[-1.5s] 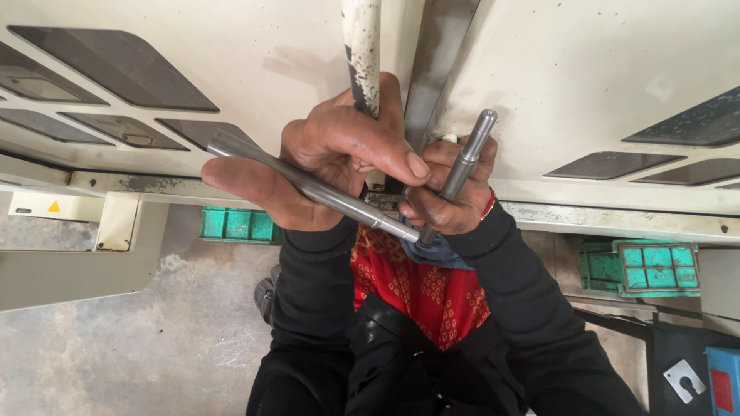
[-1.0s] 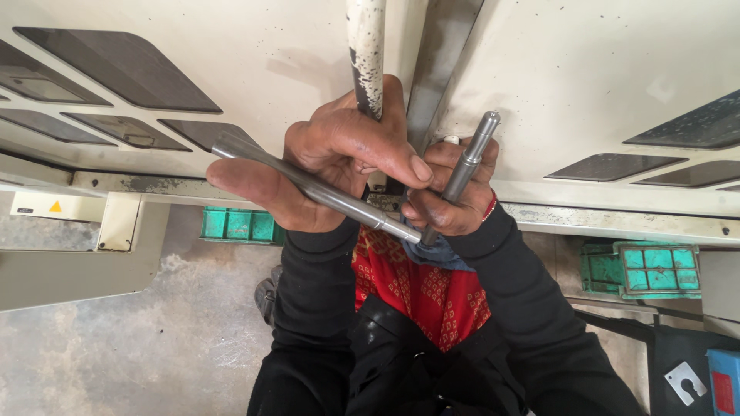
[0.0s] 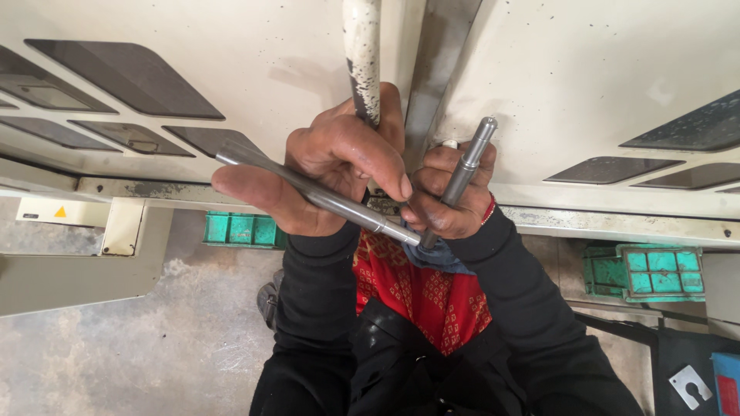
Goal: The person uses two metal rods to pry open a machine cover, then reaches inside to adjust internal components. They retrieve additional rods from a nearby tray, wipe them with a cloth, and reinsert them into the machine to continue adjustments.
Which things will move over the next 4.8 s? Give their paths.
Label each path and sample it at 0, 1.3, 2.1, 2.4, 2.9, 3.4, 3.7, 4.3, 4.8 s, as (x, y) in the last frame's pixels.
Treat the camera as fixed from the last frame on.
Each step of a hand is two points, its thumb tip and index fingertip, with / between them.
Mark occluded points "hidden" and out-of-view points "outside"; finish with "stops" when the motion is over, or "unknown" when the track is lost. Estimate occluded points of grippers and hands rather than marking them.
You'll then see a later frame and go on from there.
long steel rod with stepped tip: (318, 194) (325, 191) (327, 190) (324, 192) (314, 189) (297, 192) (277, 190) (250, 195) (252, 195)
cream sliding machine door with windows and handle: (231, 99) (231, 99) (237, 95) (238, 96) (239, 99) (232, 100) (214, 100) (172, 96) (168, 96)
left hand: (199, 186)/(390, 183) (204, 188)/(364, 189) (208, 185)/(371, 189) (204, 183)/(369, 192) (191, 178)/(360, 191) (185, 187)/(329, 183) (194, 195)/(165, 175) (125, 226)/(293, 173) (130, 225)/(296, 169)
right hand: (393, 203)/(411, 203) (398, 201)/(416, 202) (398, 200)/(417, 203) (396, 202)/(418, 203) (397, 200)/(419, 207) (404, 195)/(424, 209) stops

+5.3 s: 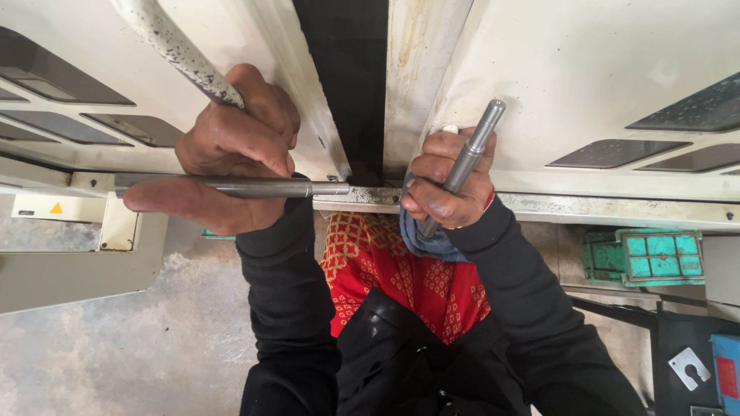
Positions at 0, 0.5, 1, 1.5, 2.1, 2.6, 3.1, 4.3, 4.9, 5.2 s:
left hand: (107, 223)/(277, 162) (113, 229)/(283, 164) (115, 235)/(281, 166) (115, 238)/(281, 167) (118, 229)/(285, 168) (118, 220)/(281, 161) (118, 222)/(281, 162) (124, 217)/(284, 163) stops

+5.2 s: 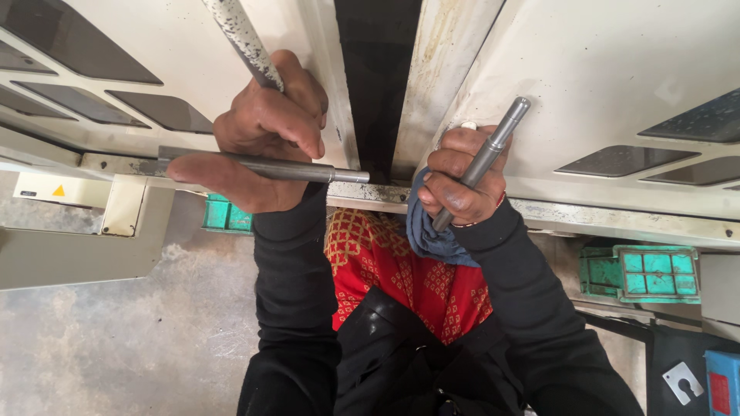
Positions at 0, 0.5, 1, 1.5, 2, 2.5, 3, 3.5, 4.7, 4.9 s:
steel rod with stepped tip: (481, 163) (480, 164) (479, 166) (467, 164) stops
cream sliding machine door with windows and handle: (169, 64) (169, 63) (173, 63) (212, 54) (200, 53) (201, 52) (205, 55) (207, 56) (199, 60) (195, 61)
blue cloth: (435, 239) (435, 240) (436, 240) (460, 234) (460, 234) (459, 234) (456, 234) (457, 235) (450, 232) (443, 233)
left hand: (151, 185)/(307, 147) (153, 183)/(310, 146) (161, 189)/(306, 144) (204, 177)/(302, 136) (148, 197)/(291, 138) (154, 201)/(293, 137) (198, 175)/(295, 136) (174, 186)/(297, 136) (159, 200)/(297, 141) (156, 190)/(299, 143)

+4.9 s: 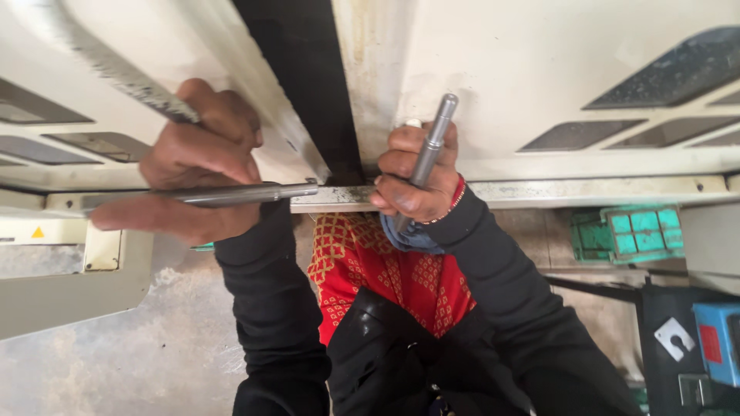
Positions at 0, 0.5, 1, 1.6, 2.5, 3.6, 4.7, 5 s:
cream sliding machine door with windows and handle: (99, 101) (77, 106) (73, 108) (68, 110) (69, 112) stops
blue cloth: (409, 236) (399, 237) (398, 238) (396, 241) stops

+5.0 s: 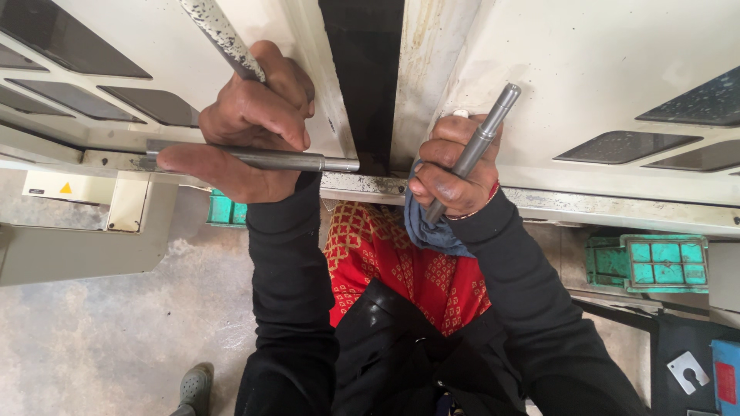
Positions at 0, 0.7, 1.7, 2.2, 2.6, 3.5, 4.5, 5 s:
left hand: (140, 175)/(295, 138) (140, 173)/(294, 137) (151, 179)/(300, 137) (146, 186)/(298, 139) (154, 184)/(298, 138) (158, 185)/(299, 138) (150, 189)/(294, 141) (151, 188)/(294, 139)

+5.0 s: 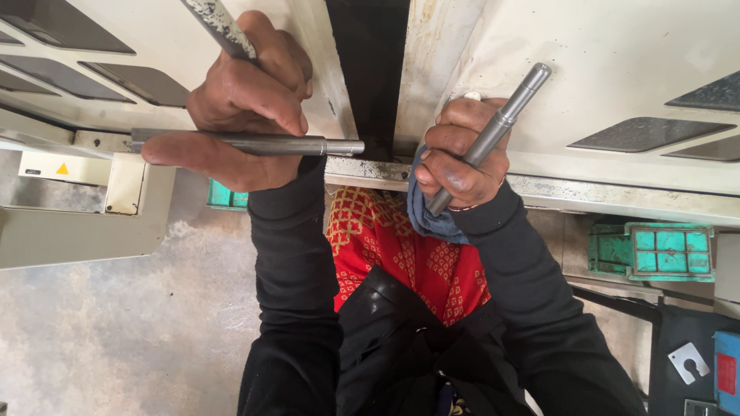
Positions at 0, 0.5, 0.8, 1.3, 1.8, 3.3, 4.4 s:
left hand: (138, 171)/(292, 120) (144, 172)/(296, 119) (146, 172)/(298, 116) (139, 173)/(293, 116) (143, 169)/(294, 116) (155, 151)/(309, 114) (159, 146)/(311, 114)

